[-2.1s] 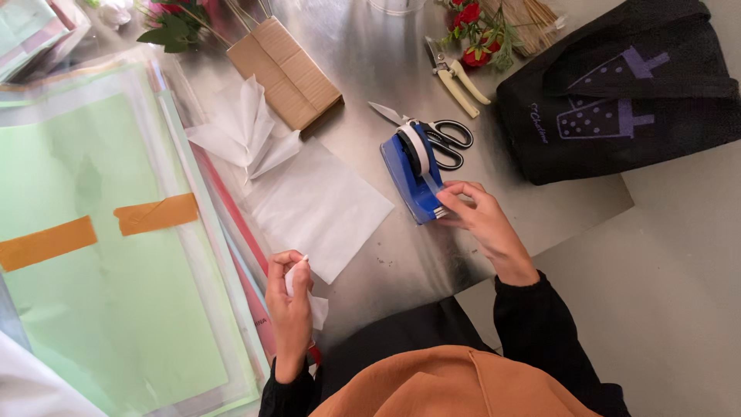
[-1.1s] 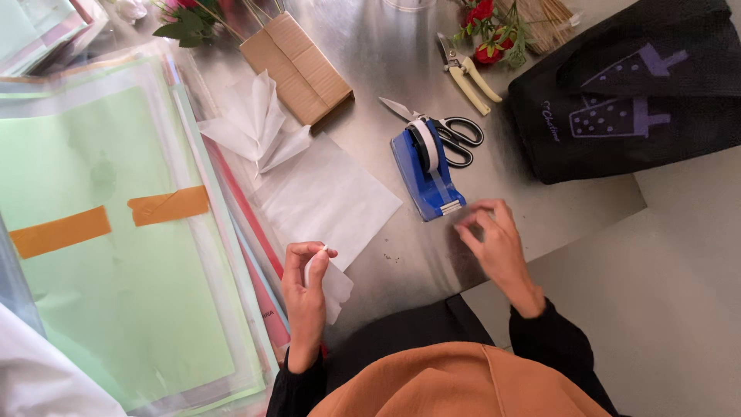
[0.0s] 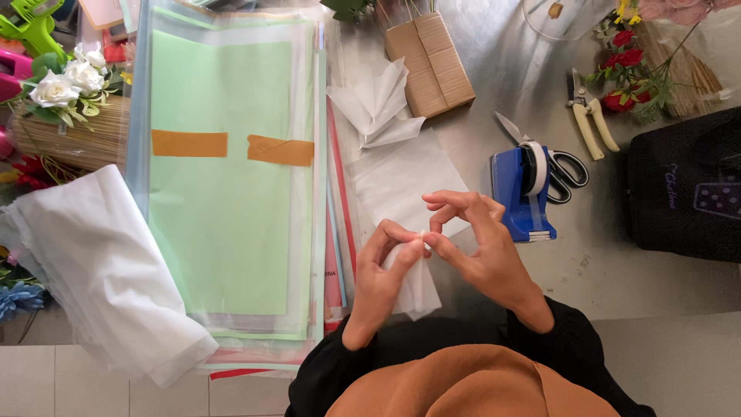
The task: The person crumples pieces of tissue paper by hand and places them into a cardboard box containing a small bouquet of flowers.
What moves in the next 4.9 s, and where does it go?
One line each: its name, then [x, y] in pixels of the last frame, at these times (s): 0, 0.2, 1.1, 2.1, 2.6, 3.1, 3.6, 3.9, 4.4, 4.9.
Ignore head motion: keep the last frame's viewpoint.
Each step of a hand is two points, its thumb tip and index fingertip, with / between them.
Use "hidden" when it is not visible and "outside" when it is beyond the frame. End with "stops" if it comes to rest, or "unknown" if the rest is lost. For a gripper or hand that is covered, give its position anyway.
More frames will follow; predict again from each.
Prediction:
white tissue paper piece: [415, 284] [416, 283] [412, 283] [426, 290] [406, 305] [427, 294] [406, 312] [432, 289] [422, 294] [392, 301]
left hand: [422, 243]/[419, 241] [425, 247]/[420, 242] [441, 261]/[421, 245] [439, 257]/[432, 254] [428, 256]/[432, 264] [454, 278]/[430, 256] [443, 264]/[447, 281] [446, 268]/[451, 243] [442, 260]/[436, 255] [432, 270]/[434, 281]
right hand: [426, 237]/[428, 198] [427, 241]/[433, 207] [433, 245]/[433, 245] [444, 252]/[447, 253] [438, 265]/[441, 262] [441, 252]/[449, 256] [458, 273]/[453, 267] [448, 263]/[451, 260] [448, 254]/[445, 255] [444, 271]/[440, 264]

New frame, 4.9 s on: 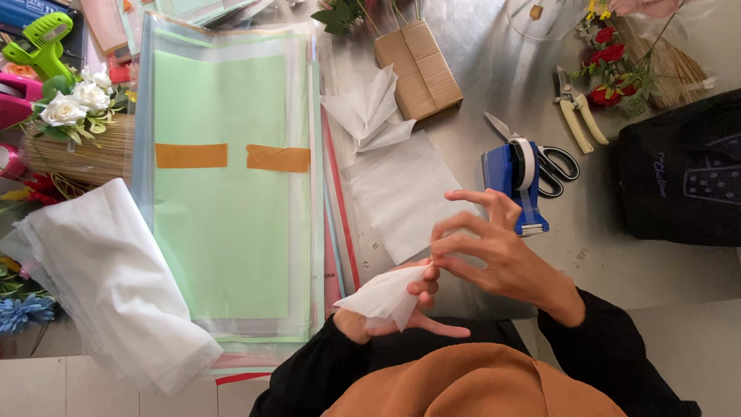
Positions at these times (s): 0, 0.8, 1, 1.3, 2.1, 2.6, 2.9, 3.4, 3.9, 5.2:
white tissue paper piece: [386, 295] [365, 270] [358, 256] [357, 233] [361, 243] [399, 209] [398, 210] [400, 196] [387, 203] [348, 113]
left hand: [425, 265]/[426, 274] [325, 255]/[390, 300] [381, 301]/[392, 308] [399, 252]/[389, 234] [407, 257]/[387, 231] [412, 267]/[391, 251] [407, 254]/[408, 232] [421, 218]/[417, 226] [421, 234]/[415, 214] [388, 209]/[374, 211]
right hand: [433, 263]/[429, 256] [418, 260]/[419, 258] [411, 258]/[410, 258] [411, 242]/[408, 256] [409, 255]/[415, 251] [424, 231]/[423, 228] [407, 248]/[403, 251] [423, 226]/[411, 242] [415, 236]/[412, 252] [415, 215]/[424, 223]

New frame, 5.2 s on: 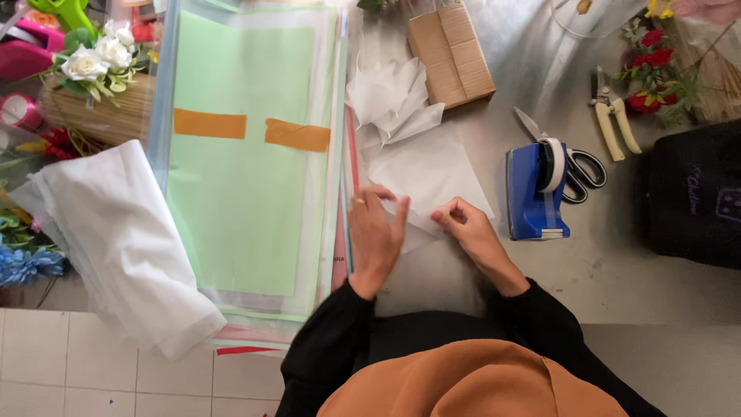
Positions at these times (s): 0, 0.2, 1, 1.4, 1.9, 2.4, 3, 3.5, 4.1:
white tissue paper piece: [428, 180] [433, 178] [527, 169] [706, 79] [432, 215] [419, 209] [427, 220] [412, 195] [413, 200]
left hand: [407, 199]/[393, 199] [421, 215]/[411, 219] [423, 244]/[415, 203] [430, 242]/[420, 206] [389, 201]/[415, 194] [370, 218]/[410, 198] [425, 227]/[425, 225] [383, 211]/[397, 203] [395, 215]/[411, 220]
right hand: [433, 208]/[441, 217] [451, 198]/[452, 209] [612, 129]/[626, 136] [513, 179]/[515, 167] [397, 290]/[394, 245] [439, 253]/[423, 232] [440, 218]/[434, 229] [449, 242]/[454, 227] [421, 232]/[417, 234]

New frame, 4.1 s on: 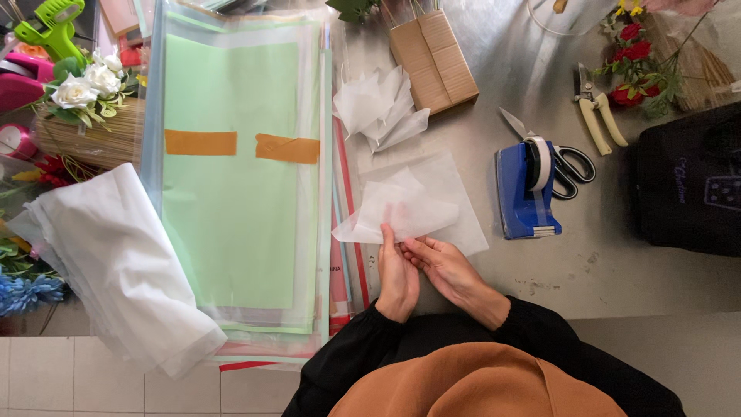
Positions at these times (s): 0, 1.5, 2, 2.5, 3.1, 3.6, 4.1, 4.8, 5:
white tissue paper piece: [397, 208] [426, 232] [433, 245] [442, 245] [442, 251] [428, 236] [433, 249] [388, 274] [393, 272]
left hand: [385, 222]/[401, 226] [445, 229]/[458, 233] [460, 239]/[459, 250] [456, 249]/[454, 250] [439, 245]/[439, 279] [429, 233]/[429, 249] [438, 248]/[440, 248] [391, 238]/[391, 245] [399, 237]/[401, 245]
right hand: [411, 238]/[408, 240] [462, 214]/[461, 208] [452, 224]/[456, 224] [453, 236]/[459, 234] [448, 254]/[449, 252] [449, 240]/[454, 228] [445, 247]/[451, 249] [550, 218]/[548, 213] [545, 215]/[542, 222]

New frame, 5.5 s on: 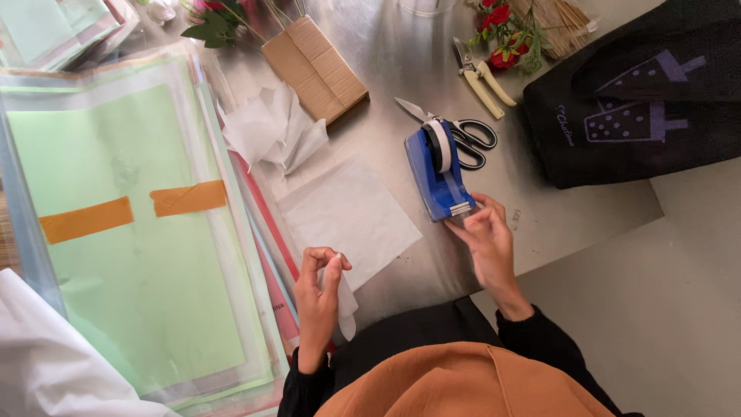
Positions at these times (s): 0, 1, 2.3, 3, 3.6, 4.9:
white tissue paper piece: [344, 301] [336, 310] [339, 294] [334, 279] [335, 341] [345, 280]
clear tape strip: [465, 218] [335, 256] [338, 252] hidden hidden hidden
left hand: [335, 259]/[339, 264] [329, 253]/[334, 254] [357, 271]/[334, 255] [363, 280]/[349, 245] [362, 284]/[365, 299] [358, 256]/[348, 257]
right hand: [466, 222]/[472, 225] [340, 264]/[318, 207] [337, 253]/[341, 252] [351, 265]/[363, 263] [358, 292]/[353, 289] [363, 247]/[363, 250]

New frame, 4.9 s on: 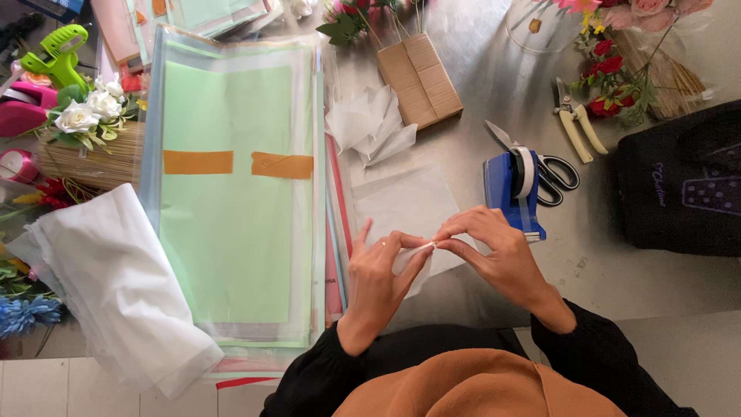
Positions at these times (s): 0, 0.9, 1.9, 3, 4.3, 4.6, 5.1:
white tissue paper piece: [415, 266] [424, 282] [402, 292] [410, 296] [398, 237] [385, 215] [342, 123]
left hand: [431, 249]/[422, 247] [441, 275]/[438, 254] [424, 256]/[432, 264] [438, 255]/[449, 264] [439, 275]/[437, 262] [409, 230]/[409, 243] [361, 174]/[326, 153]
right hand: [440, 241]/[439, 243] [442, 255]/[445, 258] [427, 253]/[430, 254] [447, 254]/[443, 250] [440, 222]/[442, 252] [424, 234]/[423, 262] [398, 274]/[400, 270]

